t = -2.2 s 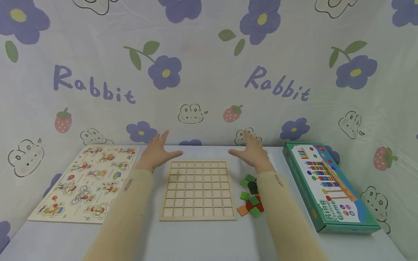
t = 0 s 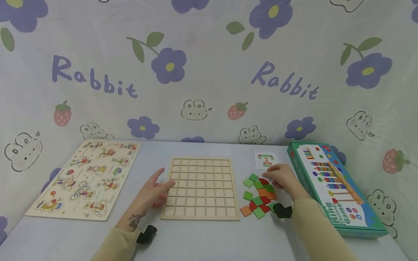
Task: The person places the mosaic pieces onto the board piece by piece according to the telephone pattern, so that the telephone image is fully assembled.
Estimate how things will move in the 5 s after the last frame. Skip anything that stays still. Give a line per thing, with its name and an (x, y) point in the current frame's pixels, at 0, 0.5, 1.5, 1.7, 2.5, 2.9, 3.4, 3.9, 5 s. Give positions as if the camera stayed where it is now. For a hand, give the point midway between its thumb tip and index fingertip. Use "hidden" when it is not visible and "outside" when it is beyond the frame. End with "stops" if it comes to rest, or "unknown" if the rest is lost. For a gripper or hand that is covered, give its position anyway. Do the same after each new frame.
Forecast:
light green square tile: (268, 188) (268, 188) (269, 188) (268, 183) (222, 165) (220, 174) stops
left hand: (176, 170) (178, 183) (175, 196) stops
right hand: (263, 169) (266, 179) (269, 184) (266, 179) (226, 161) (224, 168) (224, 171) (223, 172) (261, 171)

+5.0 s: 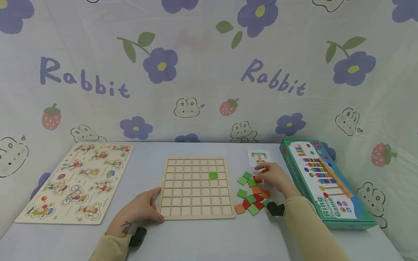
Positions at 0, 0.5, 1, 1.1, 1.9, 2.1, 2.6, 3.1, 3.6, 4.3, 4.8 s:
red quarter-circle tile: (258, 180) (258, 179) (258, 178) (256, 174) (215, 165) (213, 167) stops
right hand: (254, 169) (254, 175) (256, 174) (254, 170) (218, 161) (215, 162) (215, 163) (215, 162) (236, 155) (266, 190) (267, 198)

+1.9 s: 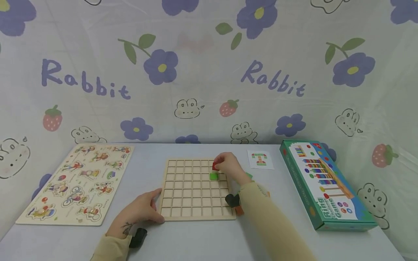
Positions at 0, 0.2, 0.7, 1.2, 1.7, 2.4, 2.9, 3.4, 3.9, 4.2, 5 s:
green square tile: (269, 204) (269, 204) (269, 204) (269, 204) (269, 204) (269, 204) (267, 203) (268, 205) (242, 172) (223, 165) (205, 168)
right hand: (218, 162) (215, 163) (216, 164) (216, 163) (237, 156) (267, 191) (268, 199) (268, 201) (246, 169) (227, 160) (210, 161)

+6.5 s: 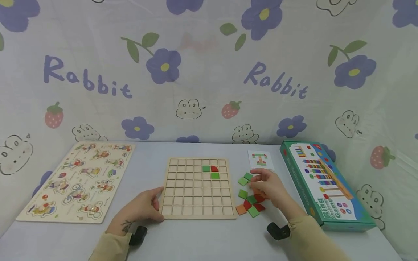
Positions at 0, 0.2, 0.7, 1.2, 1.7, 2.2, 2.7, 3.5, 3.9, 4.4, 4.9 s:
light green square tile: (252, 184) (252, 184) (252, 184) (252, 181) (238, 171) (205, 159) (199, 166) (197, 168) stops
right hand: (249, 173) (256, 179) (254, 177) (252, 178) (241, 168) (212, 156) (205, 160) (204, 162) (206, 158) (235, 157) (250, 167)

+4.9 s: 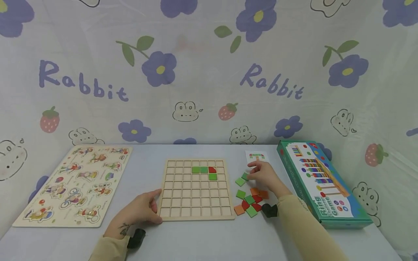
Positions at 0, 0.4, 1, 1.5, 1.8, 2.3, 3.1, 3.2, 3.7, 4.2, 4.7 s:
green square tile: (246, 176) (245, 177) (237, 164) (200, 160) (190, 165) (188, 168) stops
right hand: (247, 167) (246, 173) (237, 162) (205, 158) (197, 162) (195, 164) (194, 163) (194, 161) (218, 152) (249, 173) (257, 196)

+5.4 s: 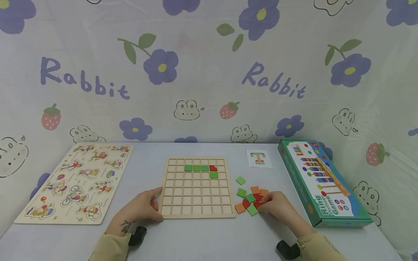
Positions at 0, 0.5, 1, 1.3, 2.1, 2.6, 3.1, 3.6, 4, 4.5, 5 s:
red quarter-circle tile: (258, 205) (252, 192) (207, 164) (188, 161) (180, 168) stops
right hand: (259, 201) (253, 189) (213, 161) (196, 158) (187, 163) (185, 163) (186, 162) (204, 163) (230, 172) (256, 184) (254, 201)

